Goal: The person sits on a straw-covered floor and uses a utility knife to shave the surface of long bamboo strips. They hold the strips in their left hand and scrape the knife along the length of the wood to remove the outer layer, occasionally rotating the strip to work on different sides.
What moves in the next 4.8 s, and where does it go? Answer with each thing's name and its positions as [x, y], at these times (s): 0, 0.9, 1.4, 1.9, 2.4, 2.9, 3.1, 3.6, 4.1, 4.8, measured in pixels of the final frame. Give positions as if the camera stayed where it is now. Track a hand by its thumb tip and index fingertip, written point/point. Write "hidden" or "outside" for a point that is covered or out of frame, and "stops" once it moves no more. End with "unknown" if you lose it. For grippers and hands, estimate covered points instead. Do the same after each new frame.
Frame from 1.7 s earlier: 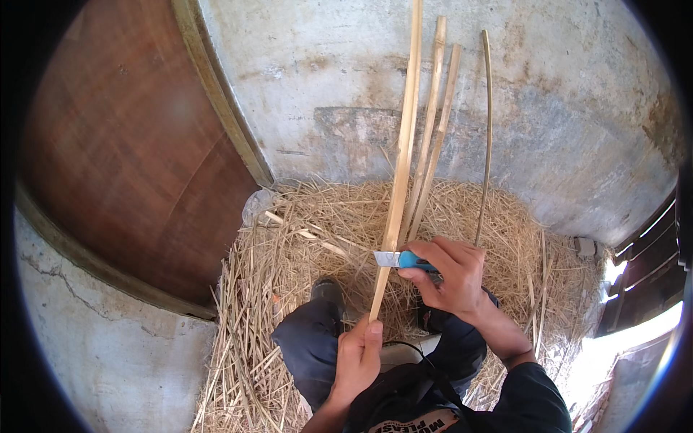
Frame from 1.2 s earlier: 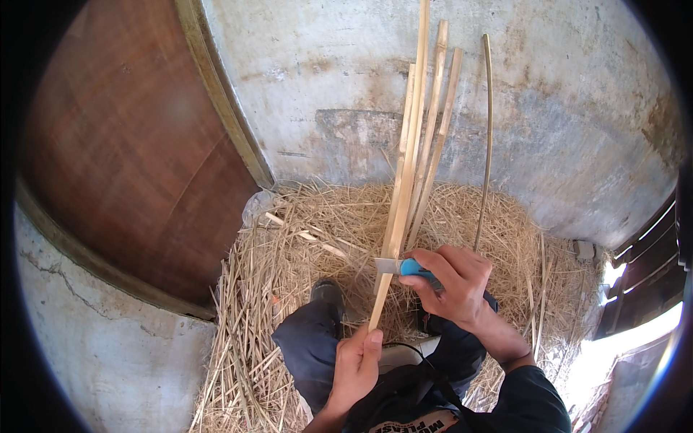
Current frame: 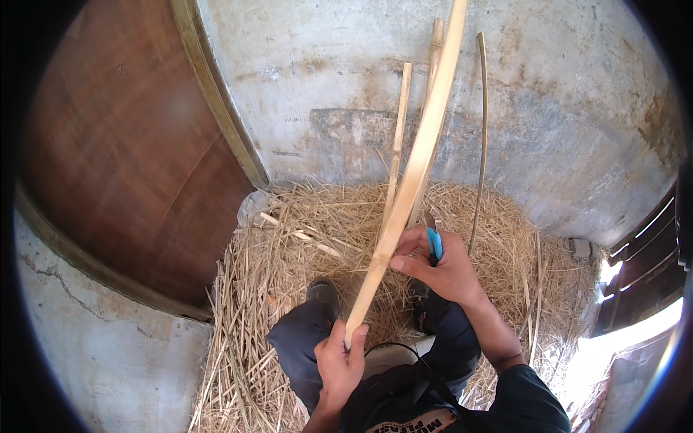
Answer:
long flat bamboo strip: [418, 168] [423, 170] [347, 156] [411, 162] [398, 169] [456, 195] [405, 176] [435, 177] [435, 181] [441, 200]
blue utility knife: [434, 240] [432, 259] [432, 239] [391, 300] [388, 302] [479, 206] [466, 236] [404, 316] [413, 297] [465, 212]
left hand: [364, 326]/[351, 339] [367, 306]/[367, 302] [323, 301]/[347, 294] [362, 314]/[367, 311] [365, 321]/[362, 314] [378, 347]/[376, 347] [364, 331]/[363, 331] [380, 330]/[378, 326] [381, 333]/[376, 332] [365, 361]/[365, 363]
right hand: [396, 260]/[396, 249] [399, 271]/[400, 267] [424, 245]/[429, 227] [386, 313]/[389, 285] [384, 314]/[386, 285] [469, 202]/[472, 195] [453, 239]/[457, 231] [397, 329]/[400, 302] [407, 304]/[415, 284] [454, 216]/[459, 204]

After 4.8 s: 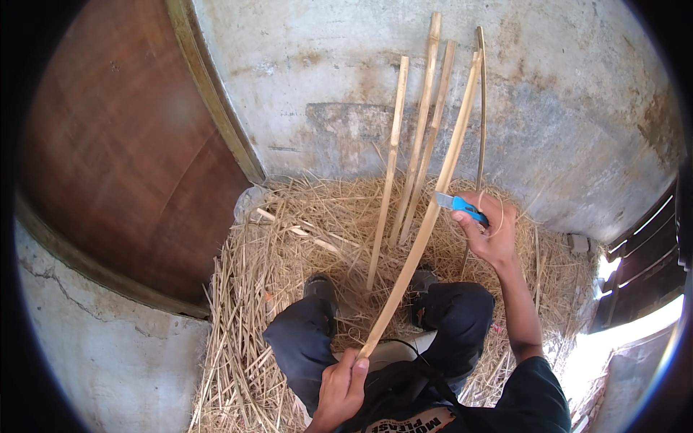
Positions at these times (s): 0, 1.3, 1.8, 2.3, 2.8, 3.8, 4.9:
long flat bamboo strip: [439, 195] [407, 175] [427, 166] [418, 164] [427, 189] [417, 211] [421, 213]
blue utility knife: [463, 207] [420, 280] [398, 309] [394, 303] [428, 253] [464, 132] [474, 121]
left hand: [362, 359]/[363, 361] [363, 324]/[375, 334] [374, 323]/[374, 320] [370, 321]/[367, 320] [371, 339]/[369, 341] [354, 367]/[356, 366] [346, 364]/[346, 365]
right hand: [452, 212]/[457, 199] [412, 292]/[416, 271] [393, 322]/[398, 296] [392, 315]/[397, 291] [420, 263]/[427, 246] [456, 131]/[460, 130] [467, 122]/[467, 120]

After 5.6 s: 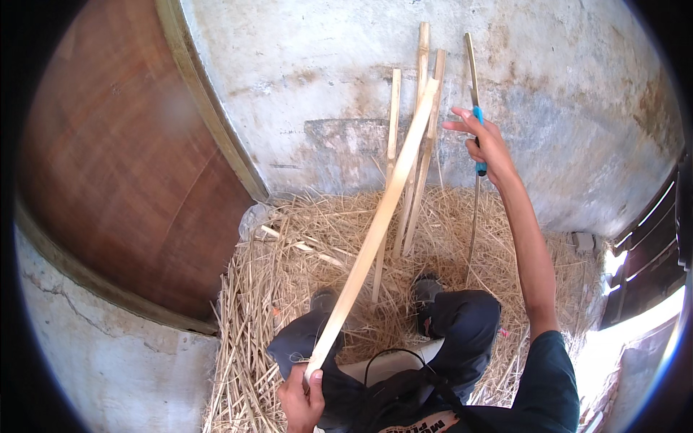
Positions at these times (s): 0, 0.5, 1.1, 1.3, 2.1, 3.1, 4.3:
long flat bamboo strip: [386, 211] [391, 215] [349, 208] [364, 194] [416, 184] [420, 184] [432, 221]
blue utility knife: [478, 121] [460, 105] [473, 112] [478, 122] [393, 317] [395, 316] [470, 194]
left hand: [316, 372]/[311, 364] [314, 374]/[308, 363] [296, 369]/[294, 374] [318, 362]/[316, 364] [373, 337]/[364, 333] [375, 338]/[365, 336] [365, 376]/[360, 369]
right hand: [466, 114]/[455, 113] [448, 114]/[442, 108] [465, 112]/[463, 99] [474, 128]/[466, 128] [390, 329]/[391, 305] [392, 326]/[396, 302] [462, 195]/[465, 190]

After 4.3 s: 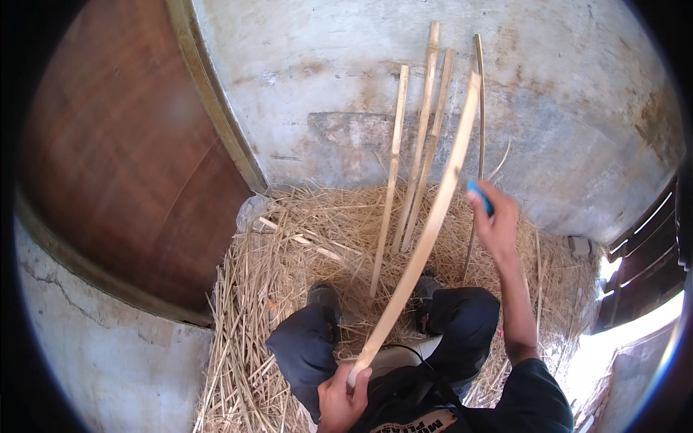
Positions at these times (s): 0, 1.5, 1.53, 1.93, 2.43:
long flat bamboo strip: [437, 216] [446, 175] [448, 175] [454, 175] [454, 176]
blue utility knife: [475, 192] [404, 310] [404, 311] [402, 315] [409, 317]
left hand: [367, 371]/[361, 364] [374, 332]/[371, 312] [375, 332]/[372, 313] [381, 334]/[373, 316] [388, 336]/[383, 330]
right hand: [468, 192]/[470, 188] [398, 325]/[406, 299] [398, 326]/[405, 300] [397, 328]/[404, 301] [399, 327]/[413, 301]

